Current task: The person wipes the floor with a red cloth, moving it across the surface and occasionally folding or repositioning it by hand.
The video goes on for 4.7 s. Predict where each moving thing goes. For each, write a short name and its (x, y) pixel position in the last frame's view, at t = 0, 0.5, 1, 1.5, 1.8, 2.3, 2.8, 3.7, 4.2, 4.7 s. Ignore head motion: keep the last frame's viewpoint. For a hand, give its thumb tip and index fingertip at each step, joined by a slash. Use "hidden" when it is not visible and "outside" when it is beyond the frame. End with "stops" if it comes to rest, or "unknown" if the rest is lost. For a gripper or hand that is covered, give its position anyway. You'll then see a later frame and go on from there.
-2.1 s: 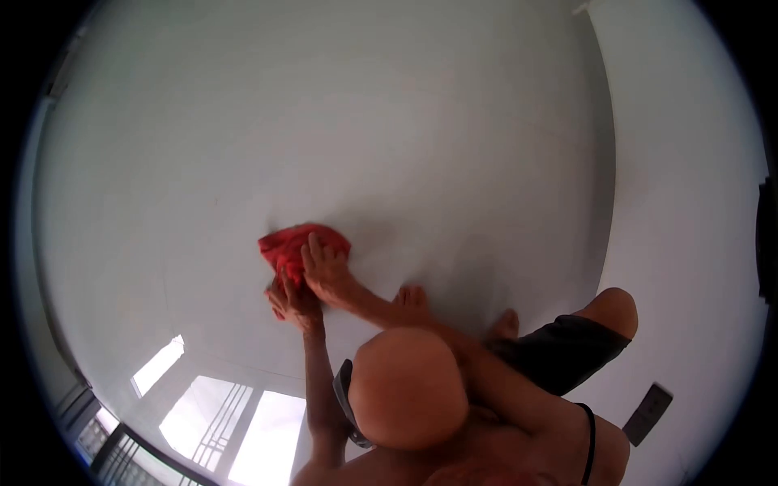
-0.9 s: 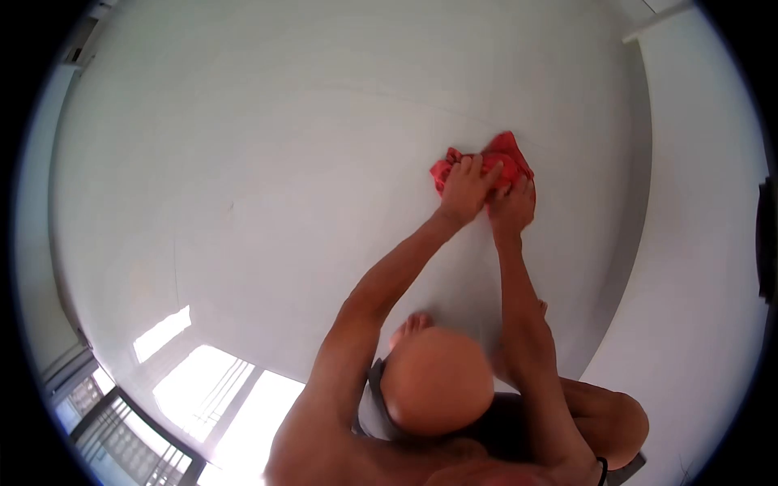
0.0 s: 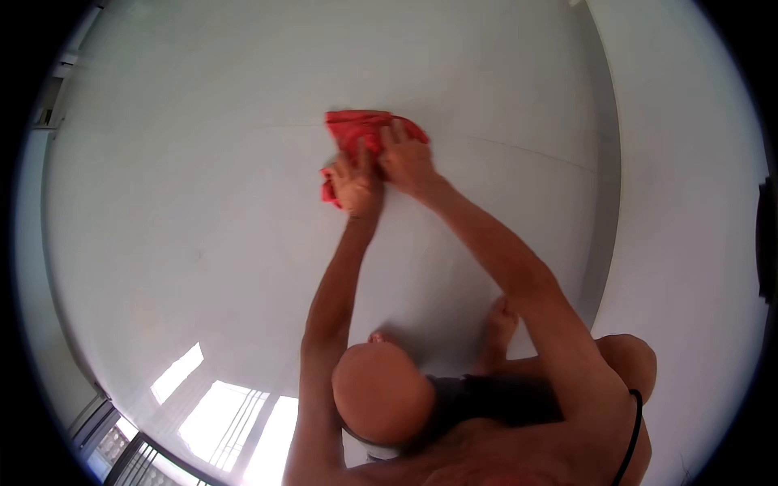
red cloth: (365, 140) (432, 174) (433, 159) (521, 168) (526, 183) (429, 249) (580, 240) (513, 252) (593, 295) (539, 256)
left hand: (370, 166)/(359, 139) (425, 204)/(428, 166) (427, 187)/(433, 154) (521, 181)/(534, 165) (524, 200)/(531, 182) (432, 264)/(414, 256) (576, 251)/(586, 238) (503, 281)/(508, 264) (567, 333)/(599, 307) (603, 263)/(600, 226)
right hand: (386, 157)/(388, 132) (465, 178)/(473, 142) (437, 179)/(447, 155) (528, 183)/(540, 170) (532, 193)/(540, 177) (445, 264)/(443, 247) (580, 250)/(589, 236) (521, 268)/(527, 242) (582, 308)/(604, 279) (553, 262)/(566, 239)

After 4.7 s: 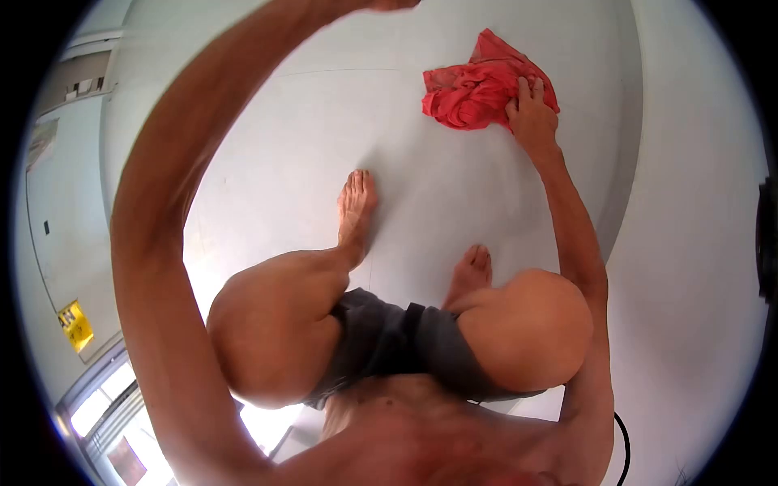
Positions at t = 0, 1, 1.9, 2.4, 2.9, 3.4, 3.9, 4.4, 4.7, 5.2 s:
red cloth: (489, 87) (403, 56) (455, 40) (345, 35) (330, 45) (328, 46) (326, 47) (315, 56) stops
left hand: (439, 7)/outside (397, 87)/(398, 67) (451, 55)/(450, 38) (343, 59)/(337, 44) (333, 62)/(326, 54) (405, 76)/(408, 64) (341, 61)/(339, 49) (296, 78)/(295, 56) (299, 77)/(297, 57) (302, 77)/(297, 57)
right hand: (508, 98)/(522, 76) (412, 72)/(421, 45) (478, 59)/(491, 43) (357, 46)/(364, 28) (348, 83)/(364, 65) (438, 154)/(462, 155) (429, 140)/(447, 136) (369, 122)/(375, 108) (371, 119)/(381, 103) (384, 100)/(389, 96)

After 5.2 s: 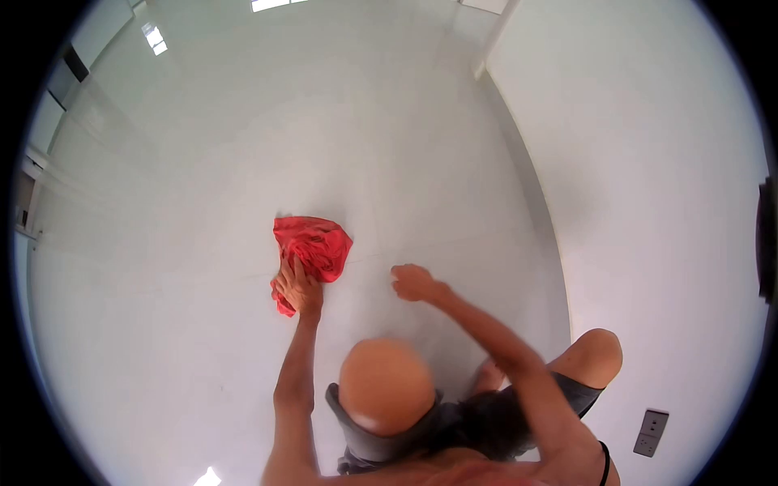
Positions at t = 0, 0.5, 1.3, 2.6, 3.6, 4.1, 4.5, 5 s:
red cloth: (311, 250) (311, 254) (308, 243) (95, 288) (90, 271) (70, 295) (90, 285) (92, 317)
left hand: (304, 277)/(294, 256) (306, 279)/(297, 255) (315, 282)/(300, 247) (94, 301)/(88, 292) (90, 287)/(85, 275) (75, 305)/(71, 297) (89, 297)/(87, 287) (93, 330)/(89, 320)
right hand: (400, 282)/(399, 277) (454, 189)/(457, 180) (333, 261)/(316, 236) (91, 293)/(92, 288) (95, 272)/(95, 263) (75, 296)/(73, 288) (96, 289)/(95, 279) (93, 321)/(90, 308)

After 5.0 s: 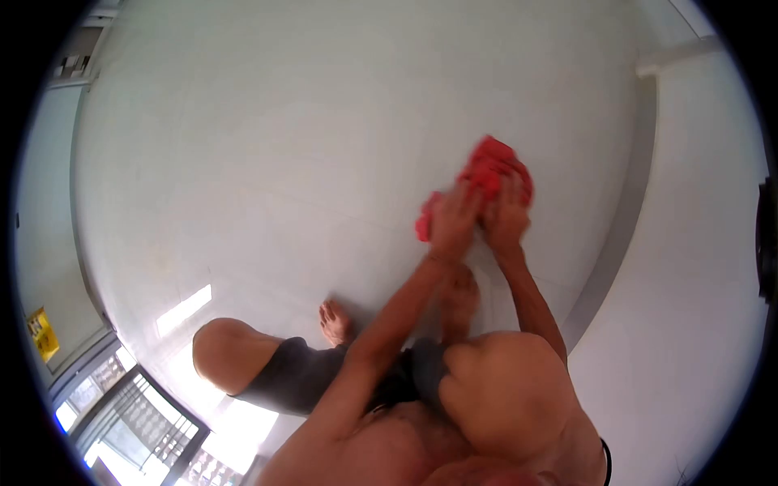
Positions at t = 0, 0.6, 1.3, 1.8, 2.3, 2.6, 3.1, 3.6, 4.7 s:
red cloth: (484, 182) (481, 140) (619, 211) (529, 161) (422, 241) (442, 258) (456, 381) (417, 308) (399, 324)
left hand: (458, 204)/(465, 181) (480, 169)/(481, 144) (602, 236)/(626, 220) (509, 205)/(514, 179) (420, 275)/(402, 245) (433, 298)/(428, 267) (441, 397)/(451, 388) (409, 320)/(418, 309) (389, 337)/(399, 327)
right hand: (480, 189)/(495, 163) (501, 156)/(508, 130) (628, 227)/(640, 221) (525, 178)/(540, 159) (425, 267)/(440, 228) (443, 287)/(459, 260) (459, 394)/(479, 389) (432, 305)/(447, 301) (406, 337)/(417, 329)

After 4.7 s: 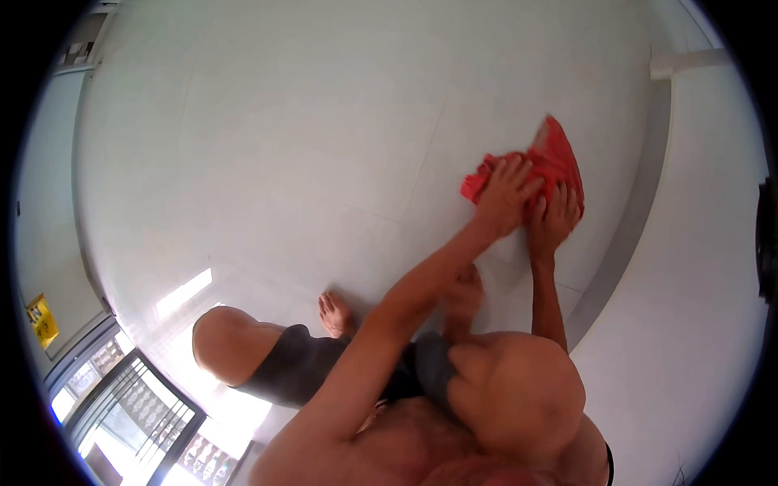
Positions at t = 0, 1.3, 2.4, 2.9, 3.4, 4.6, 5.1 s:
red cloth: (535, 176) (422, 260) (95, 335) (84, 357) (151, 221) (144, 202) (137, 231)
left hand: (521, 198)/(538, 176) (390, 283)/(406, 264) (105, 341)/(93, 335) (92, 365)/(83, 355) (126, 287)/(123, 268) (152, 225)/(141, 211) (144, 239)/(137, 228)
right hand: (541, 197)/(555, 183) (420, 287)/(443, 267) (96, 336)/(92, 335) (84, 357)/(78, 353) (154, 219)/(151, 203) (147, 217)/(144, 193) (139, 235)/(132, 219)

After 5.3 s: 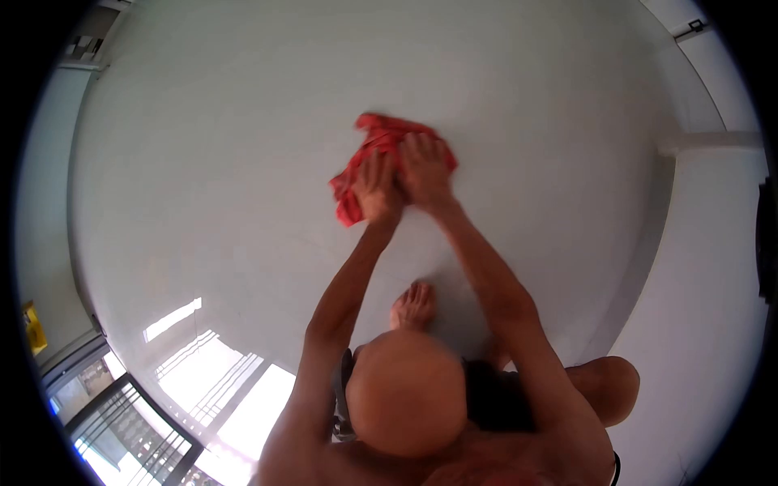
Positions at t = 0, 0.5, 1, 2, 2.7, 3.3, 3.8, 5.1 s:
red cloth: (387, 156) (506, 179) (365, 201) (484, 257) (306, 246) (505, 177) (408, 161) (431, 265)
left hand: (395, 177)/(391, 156) (513, 206)/(522, 186) (367, 223)/(357, 205) (498, 288)/(510, 276) (311, 263)/(290, 249) (518, 211)/(526, 195) (412, 186)/(412, 168) (392, 306)/(426, 280)
right hand: (401, 169)/(406, 143) (517, 193)/(540, 182) (368, 216)/(376, 188) (507, 279)/(532, 267) (311, 259)/(303, 233) (526, 200)/(543, 184) (419, 172)/(439, 146) (422, 297)/(455, 276)

